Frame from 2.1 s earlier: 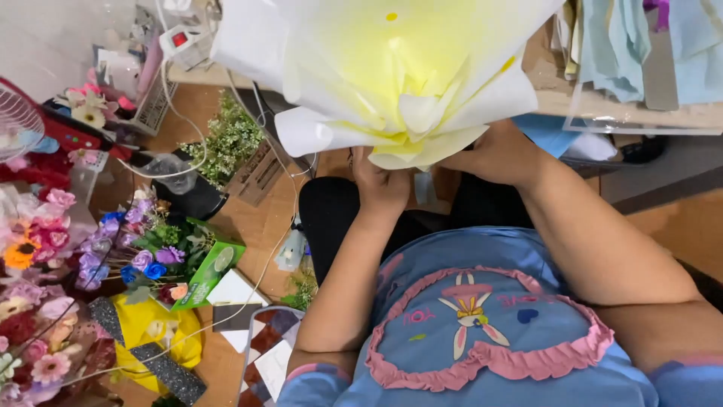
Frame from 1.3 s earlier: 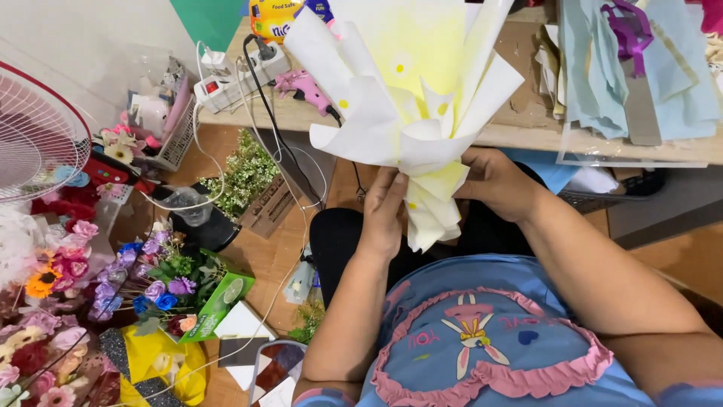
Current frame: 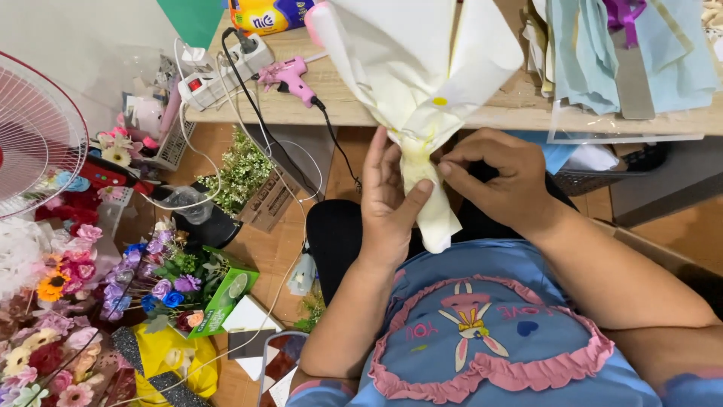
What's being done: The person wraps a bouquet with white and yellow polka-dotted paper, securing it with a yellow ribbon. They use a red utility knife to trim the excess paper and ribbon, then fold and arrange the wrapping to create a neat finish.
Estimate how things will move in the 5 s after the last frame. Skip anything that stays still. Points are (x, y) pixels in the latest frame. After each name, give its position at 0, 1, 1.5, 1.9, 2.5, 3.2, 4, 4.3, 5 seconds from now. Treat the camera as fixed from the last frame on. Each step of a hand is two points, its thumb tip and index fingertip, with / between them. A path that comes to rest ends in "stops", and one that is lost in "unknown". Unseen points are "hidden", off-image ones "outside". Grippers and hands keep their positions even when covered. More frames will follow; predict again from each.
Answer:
white and yellow paper bouquet wrap: (416, 85) (452, 84) (438, 91) (432, 103) (429, 100) (438, 99) (459, 110) (458, 107) (464, 112)
left hand: (430, 183)/(381, 128) (415, 185)/(399, 162) (426, 179)/(365, 134) (415, 177)/(412, 139) (433, 189)/(424, 148) (428, 175)/(416, 135) (444, 178)/(433, 143) (440, 177)/(430, 144) (452, 179)/(427, 146)
right hand: (439, 168)/(444, 158) (433, 165)/(434, 153) (461, 156)/(461, 138) (455, 170)/(454, 161) (449, 175)/(445, 145) (451, 184)/(459, 147) (458, 161)/(464, 158) (457, 157)/(461, 155) (465, 156)/(455, 154)

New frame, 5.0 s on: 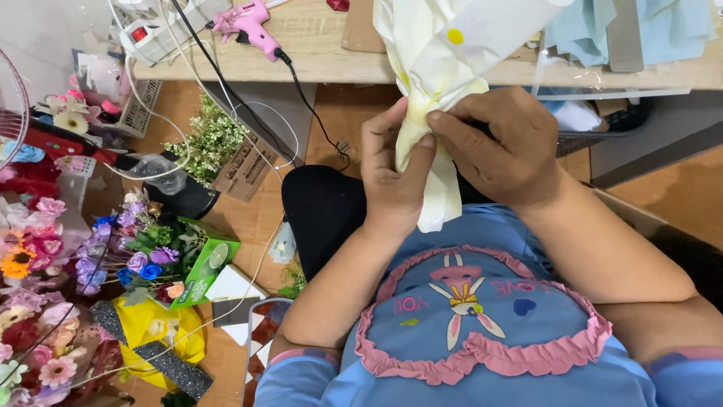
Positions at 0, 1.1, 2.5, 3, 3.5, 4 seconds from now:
white and yellow paper bouquet wrap: (441, 62) (451, 57) (426, 61) (417, 50) (288, 24) (145, 72)
left hand: (429, 140)/(401, 104) (435, 141)/(398, 96) (424, 138)/(418, 111) (420, 139)/(362, 95) (353, 125)/(296, 104) (259, 129)/(200, 139)
right hand: (441, 113)/(430, 112) (440, 116)/(449, 118) (443, 110)/(444, 113) (426, 117)/(429, 111) (431, 111)/(428, 99) (413, 137)/(415, 134)

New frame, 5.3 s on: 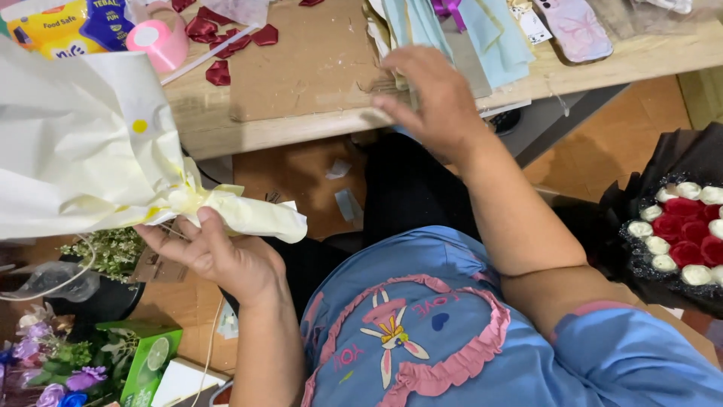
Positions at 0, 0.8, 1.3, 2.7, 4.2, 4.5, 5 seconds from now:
white and yellow paper bouquet wrap: (102, 153) (54, 95) (119, 66) (106, 116) (122, 163) (130, 151) (130, 141)
red utility knife: hidden outside outside outside (306, 232) (310, 230) (310, 225)
left hand: (204, 213)/(139, 222) (186, 148)/(132, 158) (220, 131)/(173, 131) (199, 170)/(164, 166) (194, 253)/(129, 226) (199, 249)/(133, 220) (218, 245)/(144, 217)
right hand: (374, 98)/(379, 68) (385, 72)/(395, 36) outside outside (321, 245)/(310, 214) (329, 244)/(316, 212) (331, 237)/(323, 206)

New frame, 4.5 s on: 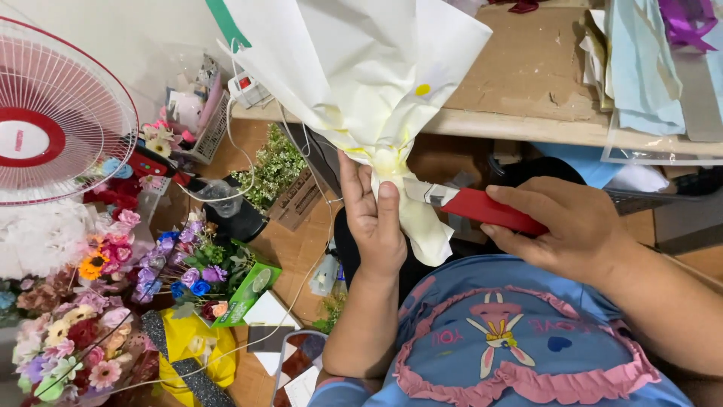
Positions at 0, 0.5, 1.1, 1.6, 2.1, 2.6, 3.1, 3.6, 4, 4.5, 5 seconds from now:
white and yellow paper bouquet wrap: (367, 96) (375, 87) (413, 94) (407, 89) outside outside outside outside outside outside outside
red utility knife: (477, 206) (478, 202) (500, 191) (490, 178) (586, 141) (680, 99) (671, 101) (609, 106) (711, 63) (555, 125) (569, 152)
left hand: (386, 188)/(341, 151) (404, 189)/(352, 151) (425, 182)/(389, 141) (423, 165)/(401, 138) (547, 91)/(500, 57) outside outside (589, 32)/outside (496, 6)/outside (516, 50)/outside (525, 98)/(493, 31)
right hand: (490, 225)/(496, 190) (494, 220)/(504, 187) (524, 204)/(532, 184) (511, 193)/(516, 168) (581, 167)/(578, 154) (683, 112)/(678, 89) (675, 112)/(674, 93) (606, 121)/(618, 97) (674, 98)/(704, 81) (547, 143)/(546, 135) (564, 174)/(557, 163)

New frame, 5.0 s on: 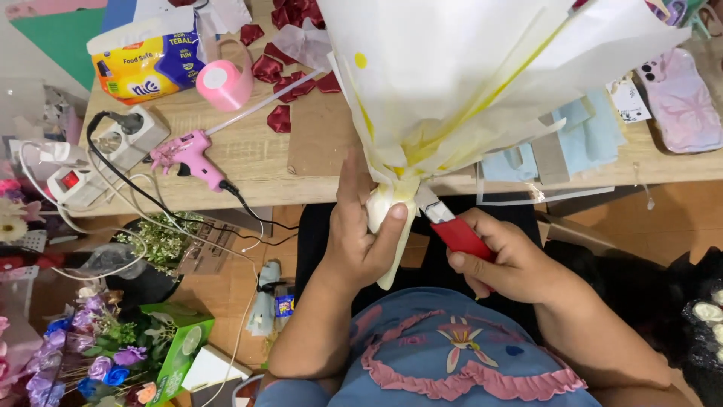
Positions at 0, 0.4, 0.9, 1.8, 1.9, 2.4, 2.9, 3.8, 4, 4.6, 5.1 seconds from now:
white and yellow paper bouquet wrap: (441, 102) (472, 91) (475, 74) (385, 66) (379, 65) (379, 70) (242, 87) (382, 80) (392, 79) (363, 95) (410, 89)
red utility knife: (455, 233) (473, 246) (485, 219) (423, 203) (418, 202) (413, 196) (402, 146) hidden hidden (420, 82) (420, 82)
left hand: (396, 209)/(345, 145) (416, 208)/(371, 141) (442, 183)/(395, 118) (368, 166)/(328, 121) (366, 166)/(325, 123) (365, 163)/(326, 119) (282, 173)/(234, 159) (384, 174)/(334, 137) (398, 168)/(340, 131) (381, 170)/(381, 169) (363, 158)/(364, 161)
right hand: (454, 259)/(446, 247) (473, 269)/(460, 262) (481, 240)/(468, 231) (424, 227)/(410, 222) (420, 225)/(406, 223) (418, 221)/(409, 221) (415, 190)/(410, 134) (407, 163)/(411, 152) (422, 148)/(418, 148) (438, 153)/(432, 152) (452, 146)/(449, 153)

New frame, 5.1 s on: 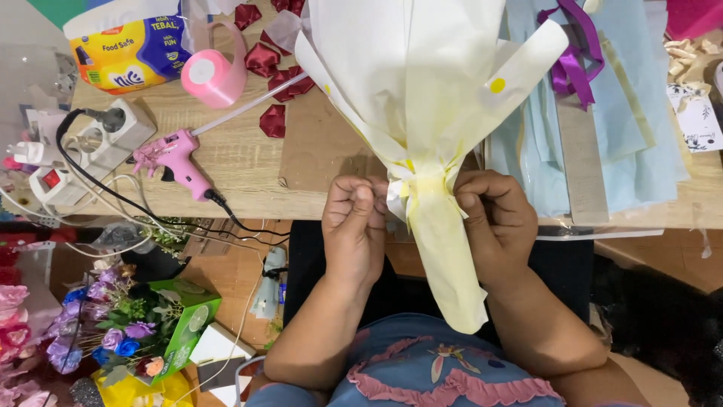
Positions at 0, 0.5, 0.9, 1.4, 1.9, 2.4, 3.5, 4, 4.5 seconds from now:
white and yellow paper bouquet wrap: (418, 119) (439, 125) (396, 115) (312, 120) (316, 112) stops
small yellow and white paper piece: hidden hidden hidden (505, 168) (473, 171) (440, 216) (463, 293) (467, 274) (472, 280)
left hand: (361, 187)/(363, 189) (412, 235)/(405, 191) (389, 198)/(377, 172) (322, 188)/(325, 168) (421, 232)/(390, 168) (415, 226)/(424, 215) (463, 264)/(450, 260) (454, 261)/(453, 270) (463, 318)/(459, 317)
right hand: (466, 190)/(461, 198) (446, 203)/(446, 209) (447, 198)/(442, 199) (560, 185)/(559, 179) (522, 203)/(524, 201) (464, 266)/(490, 231) (466, 250)/(465, 252) (476, 250)/(488, 273) (528, 250)/(532, 261)

